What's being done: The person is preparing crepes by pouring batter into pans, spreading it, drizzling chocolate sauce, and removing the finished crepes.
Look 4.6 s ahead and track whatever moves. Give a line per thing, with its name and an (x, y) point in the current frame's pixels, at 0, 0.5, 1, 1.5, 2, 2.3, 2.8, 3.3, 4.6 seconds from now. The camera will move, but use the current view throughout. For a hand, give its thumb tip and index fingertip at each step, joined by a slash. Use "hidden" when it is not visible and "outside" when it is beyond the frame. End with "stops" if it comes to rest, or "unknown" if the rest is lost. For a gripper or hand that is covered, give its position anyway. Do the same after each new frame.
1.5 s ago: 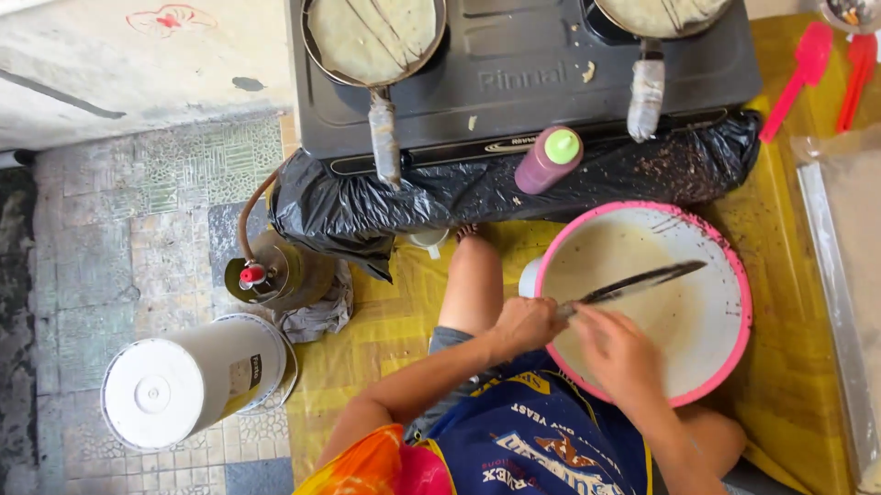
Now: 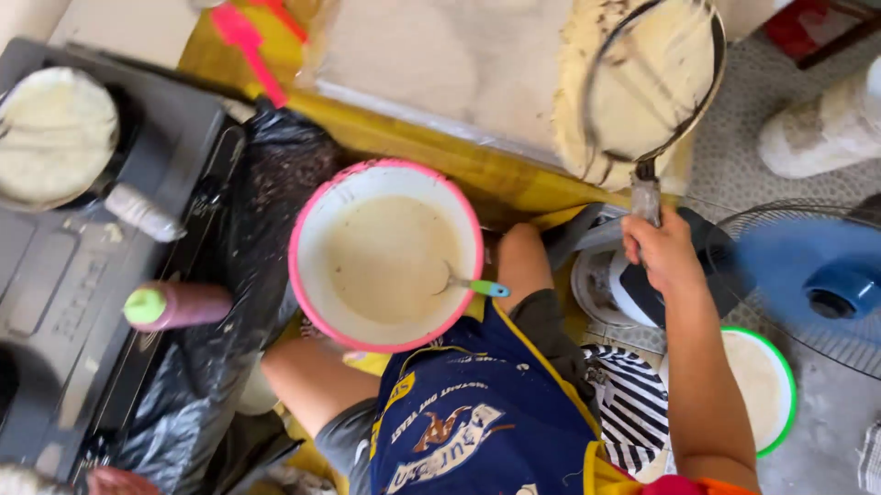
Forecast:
black frying pan with wrapped handle: (652, 83) (625, 76) (165, 234) (88, 420) (371, 278) (393, 264) (295, 276) (100, 398) (331, 243)
chocolate squeeze bottle with green cap: (179, 305) (179, 305) (191, 299) (202, 293) (428, 290) (462, 289) (358, 226) (192, 278) (186, 285)
metal ladle with green handle: (465, 283) (465, 283) (465, 283) (465, 283) (465, 283) (465, 283) (465, 283) hidden (376, 253)
cooked crepe with chocolate stripes: (650, 85) (593, 113) stops
left hand: outside/(103, 455) (180, 438)/(241, 412) (342, 335)/(323, 319) (230, 483)/outside (386, 374)/(390, 389) (402, 358)/(404, 374) (326, 389)/(335, 403) (240, 477)/(248, 476) (325, 324)/(334, 351)
right hand: (629, 223)/(633, 196) (649, 182)/(676, 142) (346, 299)/(339, 320) (196, 322)/(201, 268) (418, 323)/(403, 269) (442, 314)/(435, 254) (343, 244)/(338, 193) (218, 306)/(194, 245) (484, 244)/(455, 231)

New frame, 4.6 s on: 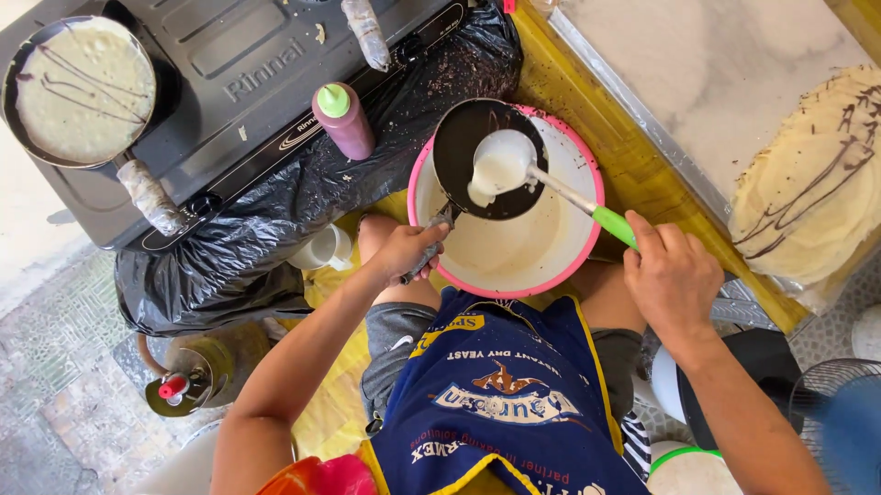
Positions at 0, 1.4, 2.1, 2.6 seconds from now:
black frying pan with wrapped handle: (490, 159) (550, 190) (515, 162) (511, 167)
metal ladle with green handle: (557, 188) (597, 179) (586, 232) (562, 246)
left hand: (447, 224)/(438, 252) (494, 259)/(480, 278) (448, 249)/(423, 253) (441, 247)/(411, 252)
right hand: (648, 241)/(633, 213) (654, 254)/(664, 224) (636, 270)/(635, 252) (600, 287)/(598, 261)

